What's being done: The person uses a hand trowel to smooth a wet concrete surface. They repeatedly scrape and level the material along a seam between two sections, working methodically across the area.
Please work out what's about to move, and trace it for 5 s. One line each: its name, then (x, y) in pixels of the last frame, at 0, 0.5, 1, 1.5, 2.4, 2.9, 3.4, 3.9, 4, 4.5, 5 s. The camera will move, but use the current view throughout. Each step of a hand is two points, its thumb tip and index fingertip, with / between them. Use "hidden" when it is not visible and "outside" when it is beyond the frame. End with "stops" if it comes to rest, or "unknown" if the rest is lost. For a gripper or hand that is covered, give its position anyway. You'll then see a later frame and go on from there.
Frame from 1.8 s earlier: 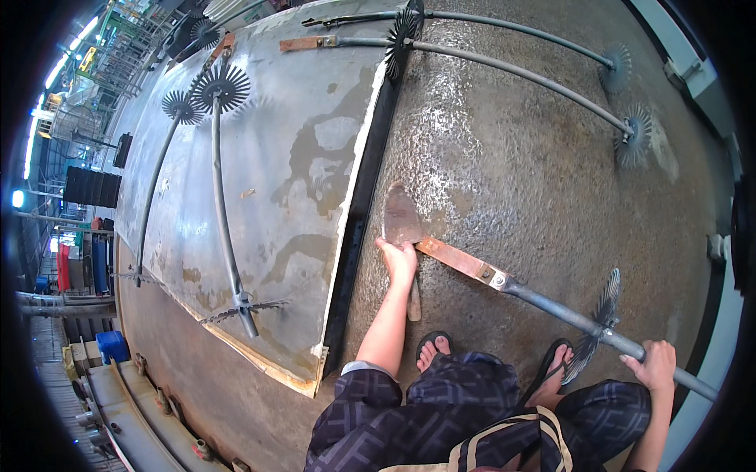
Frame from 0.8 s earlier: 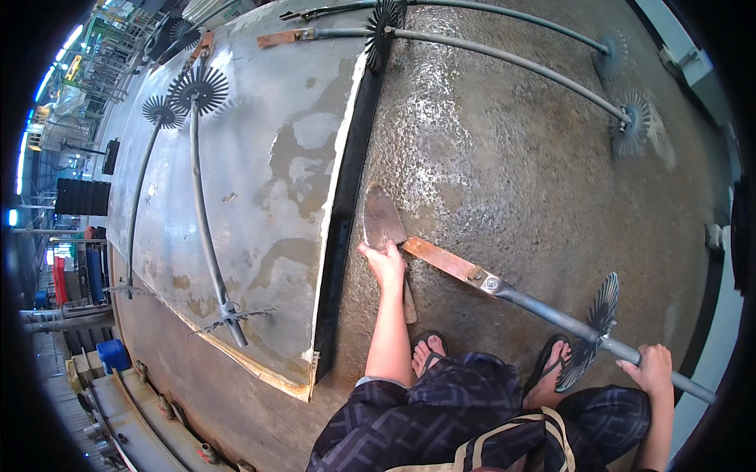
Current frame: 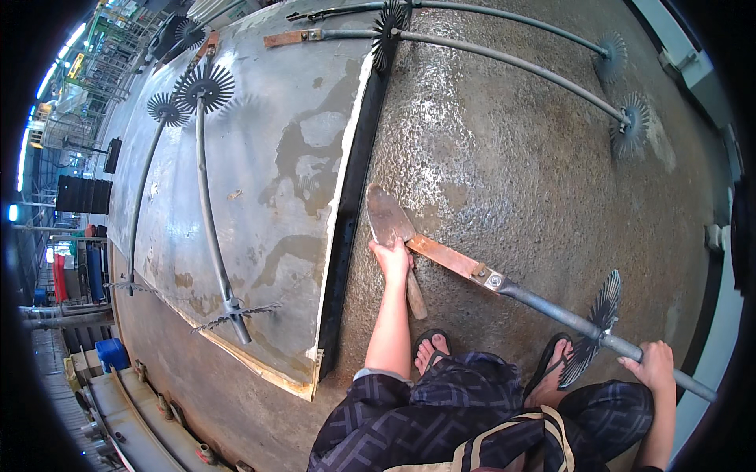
metal blade tool with wooden handle: (391, 227) (392, 230) (390, 230) (392, 232) (396, 226) (407, 230) (402, 223) (393, 227) (415, 235) (432, 253) (441, 256)
left hand: (399, 238)/(384, 238) (397, 243)/(377, 242) (391, 246)/(371, 244) (392, 246)/(375, 248) (400, 242)/(376, 240) (409, 247)/(381, 235) (405, 243)/(374, 219) (387, 243)/(367, 213) (403, 253)/(388, 216) (414, 269)/(399, 231) (426, 276)/(415, 237)
right hand: (623, 367)/(644, 362) (624, 366)/(643, 362) (624, 366)/(643, 362) (625, 366)/(643, 361) (624, 365)/(644, 363) (624, 366)/(644, 362) (622, 370)/(641, 365) (636, 364)/(648, 359) (638, 368)/(648, 363) stops

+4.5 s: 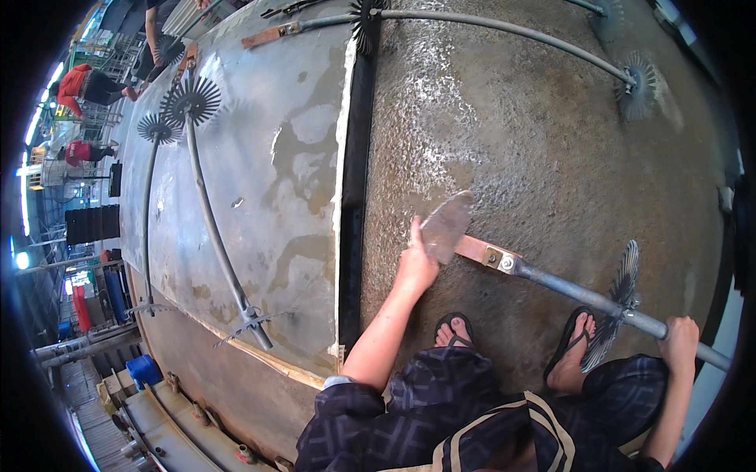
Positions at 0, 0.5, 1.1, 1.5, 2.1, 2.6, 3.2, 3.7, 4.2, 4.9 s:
metal blade tool with wooden handle: (442, 236) (452, 238) (394, 206) (407, 208) (410, 210) (397, 209) (396, 214) (410, 216) (399, 214) (393, 209)
left hand: (425, 253)/(406, 216) (439, 260)/(422, 221) (395, 223)/(368, 207) (412, 224)/(379, 214) (416, 227)/(383, 213) (408, 225)/(376, 214) (408, 232)/(375, 222) (411, 232)/(378, 219) (408, 230)/(375, 219) (402, 227)/(370, 217)
right hand: (665, 338)/(670, 333) (663, 340)/(671, 334) (643, 343)/(667, 341) stops

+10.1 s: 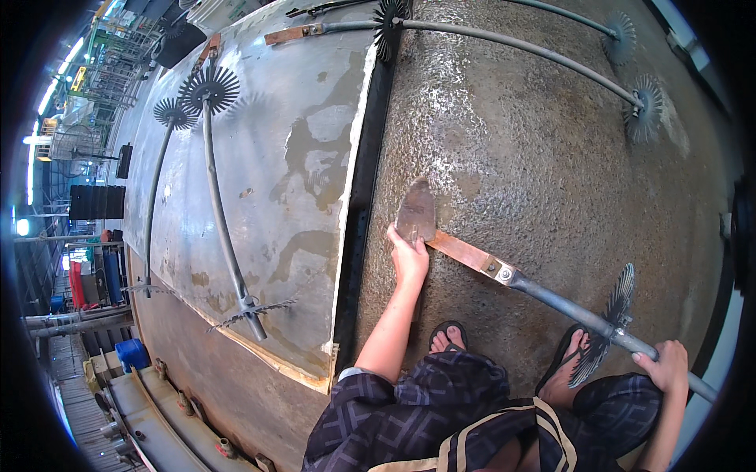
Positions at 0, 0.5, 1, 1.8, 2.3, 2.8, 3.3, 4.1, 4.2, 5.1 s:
metal blade tool with wooden handle: (416, 222) (415, 219) (404, 216) (406, 214) (413, 217) (406, 216) (390, 220) stops
gray rod with spiked disc and copper end: (571, 309) (570, 308) (570, 308) (574, 310) (556, 295) (559, 295) (569, 299) stops
left hand: (419, 241)/(389, 225) (419, 236)/(388, 220) (410, 233)/(379, 219) (411, 229)/(383, 221) (422, 233)/(392, 227) (417, 231)/(386, 226) (399, 236)/(371, 232) (406, 233)/(379, 230) stops

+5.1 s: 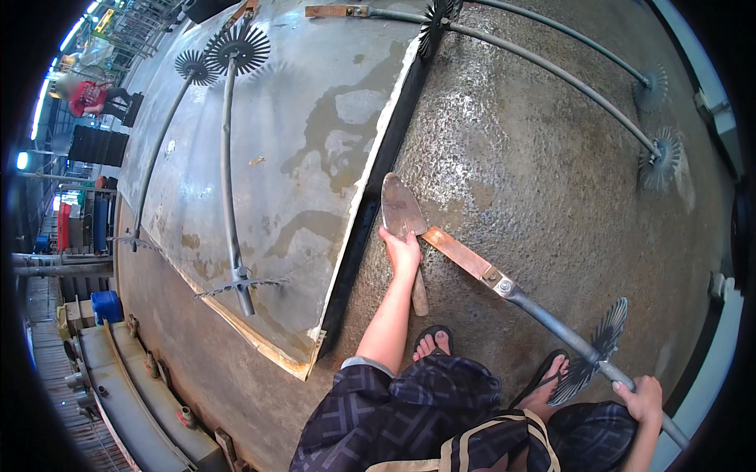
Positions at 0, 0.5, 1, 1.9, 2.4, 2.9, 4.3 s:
metal blade tool with wooden handle: (403, 217) (397, 219) (407, 214) (436, 223) (425, 222) (408, 213) (403, 219)
left hand: (411, 235)/(385, 229) (417, 237)/(396, 230) (415, 233)/(391, 226) (427, 236)/(398, 224) (420, 237)/(395, 227) (409, 228)/(386, 219) (411, 237)/(382, 224)

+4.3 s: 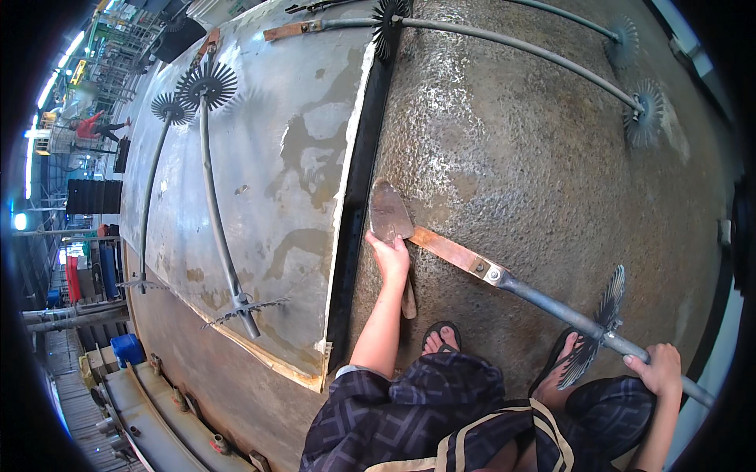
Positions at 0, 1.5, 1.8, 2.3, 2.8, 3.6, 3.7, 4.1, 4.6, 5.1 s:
metal blade tool with wooden handle: (391, 222) (392, 216) (393, 209) (408, 220) (428, 229) (458, 251) (431, 235) (392, 223) (413, 209) (418, 209)
left hand: (402, 238)/(372, 230) (402, 235)/(371, 224) (396, 229)/(371, 210) (399, 239)/(384, 212) (407, 245)/(394, 216) (427, 262)/(416, 232) (417, 253)/(401, 224) (385, 241)/(366, 218) (403, 226)/(389, 199) (407, 226)/(396, 196)

